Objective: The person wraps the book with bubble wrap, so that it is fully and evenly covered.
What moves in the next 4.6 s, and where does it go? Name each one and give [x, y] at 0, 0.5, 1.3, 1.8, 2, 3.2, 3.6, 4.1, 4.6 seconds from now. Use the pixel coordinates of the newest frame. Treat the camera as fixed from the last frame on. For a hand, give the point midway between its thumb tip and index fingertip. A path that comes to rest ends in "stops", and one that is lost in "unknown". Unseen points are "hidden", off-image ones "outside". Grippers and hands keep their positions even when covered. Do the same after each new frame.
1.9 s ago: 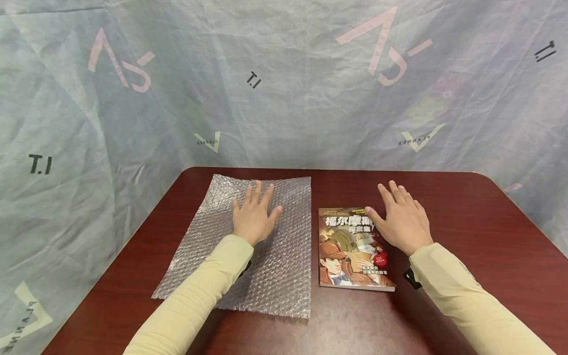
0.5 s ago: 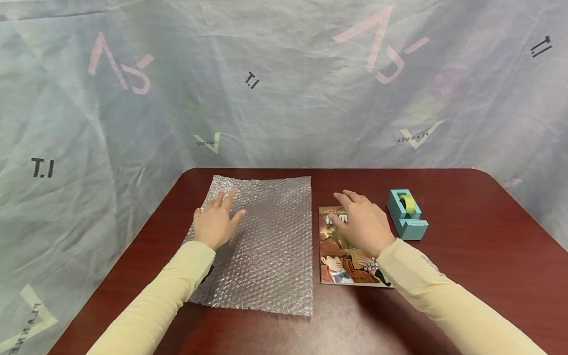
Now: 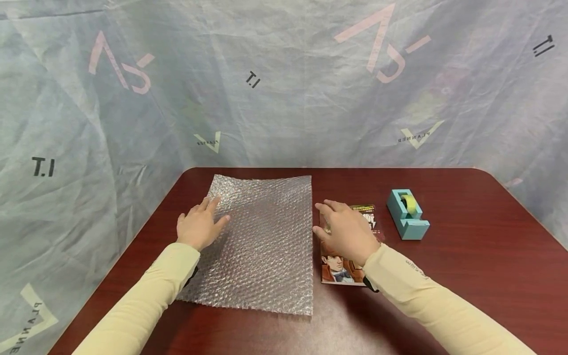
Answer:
left hand: [221, 207] [208, 221] [210, 229] [212, 229] [212, 229] [212, 226] [206, 229] [202, 236] [202, 235]
right hand: [317, 218] [302, 241] [300, 257] [303, 259] [303, 259] [303, 254] [301, 256] [305, 266] [306, 266]

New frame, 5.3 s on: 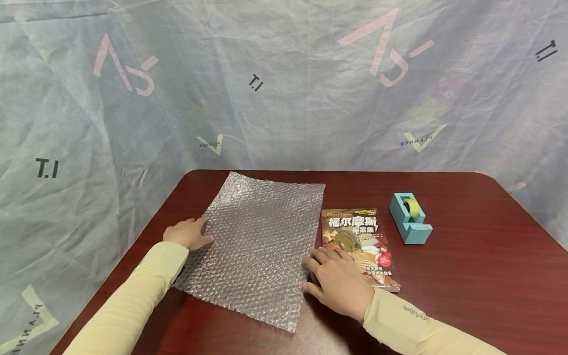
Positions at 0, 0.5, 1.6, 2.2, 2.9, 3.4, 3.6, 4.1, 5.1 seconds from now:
left hand: [206, 229] [215, 219] [271, 213] [305, 216] [325, 237] [331, 240] [333, 240] [334, 237] [338, 231]
right hand: [302, 273] [317, 257] [365, 225] [378, 235] [381, 245] stops

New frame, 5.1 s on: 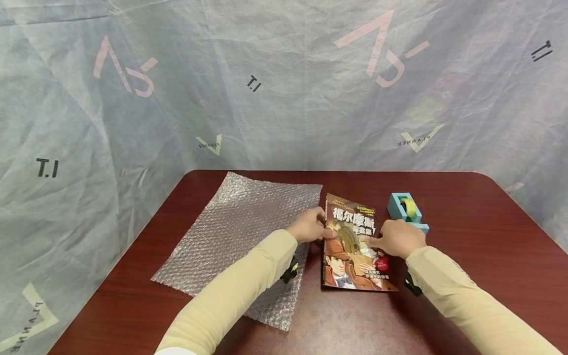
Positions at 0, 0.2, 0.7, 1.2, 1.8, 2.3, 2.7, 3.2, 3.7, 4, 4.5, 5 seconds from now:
illustrated paperback book: [355, 243] [352, 241] [347, 234] [345, 234] [343, 232] [330, 227] [308, 223] [282, 219] [265, 220] [256, 221] [248, 225] [248, 230]
left hand: [333, 231] [331, 229] [325, 220] [321, 220] [318, 220] [304, 213] [284, 208] [259, 205] [242, 207] [234, 208] [226, 213] [228, 220]
right hand: [377, 248] [375, 247] [369, 238] [372, 232] [369, 229] [355, 225] [333, 221] [307, 215] [290, 216] [282, 214] [273, 225] [275, 227]

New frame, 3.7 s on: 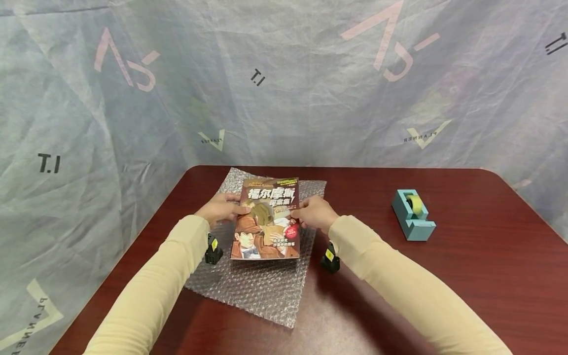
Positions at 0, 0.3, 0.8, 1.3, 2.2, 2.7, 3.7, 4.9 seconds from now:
illustrated paperback book: [269, 217] [260, 218] [252, 222] [252, 227] stops
left hand: [246, 204] [237, 205] [229, 210] [231, 217] [231, 221] [230, 220] [226, 225] [227, 227]
right hand: [294, 213] [286, 211] [277, 222] [278, 224] [278, 225] [284, 225] [288, 238] [287, 237]

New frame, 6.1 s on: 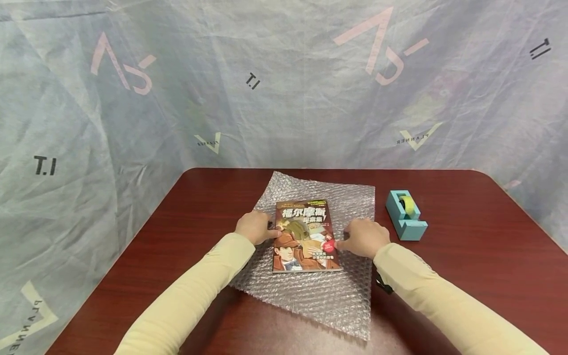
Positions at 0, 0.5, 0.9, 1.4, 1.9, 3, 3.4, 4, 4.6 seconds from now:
left hand: [277, 229] [278, 228] [278, 228] [277, 228] [278, 227] [284, 251] [285, 284] [285, 293] [288, 292]
right hand: [342, 241] [343, 242] [343, 242] [340, 248] [342, 248] [342, 237] [356, 253] [363, 274] [352, 267]

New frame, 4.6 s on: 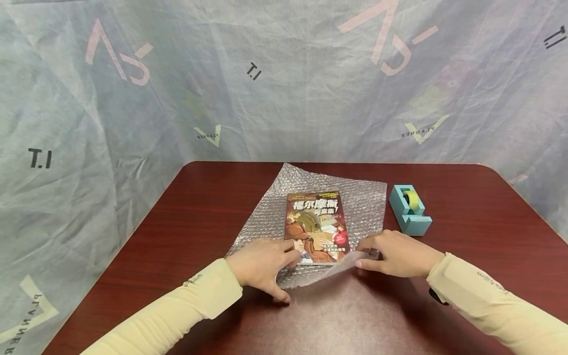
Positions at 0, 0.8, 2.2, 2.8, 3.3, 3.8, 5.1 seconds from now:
left hand: [290, 285] [294, 248] [305, 242] [320, 249] [326, 251] [334, 247] [332, 248]
right hand: [357, 264] [364, 256] [347, 249] [346, 251] [352, 243] [380, 244] [357, 237]

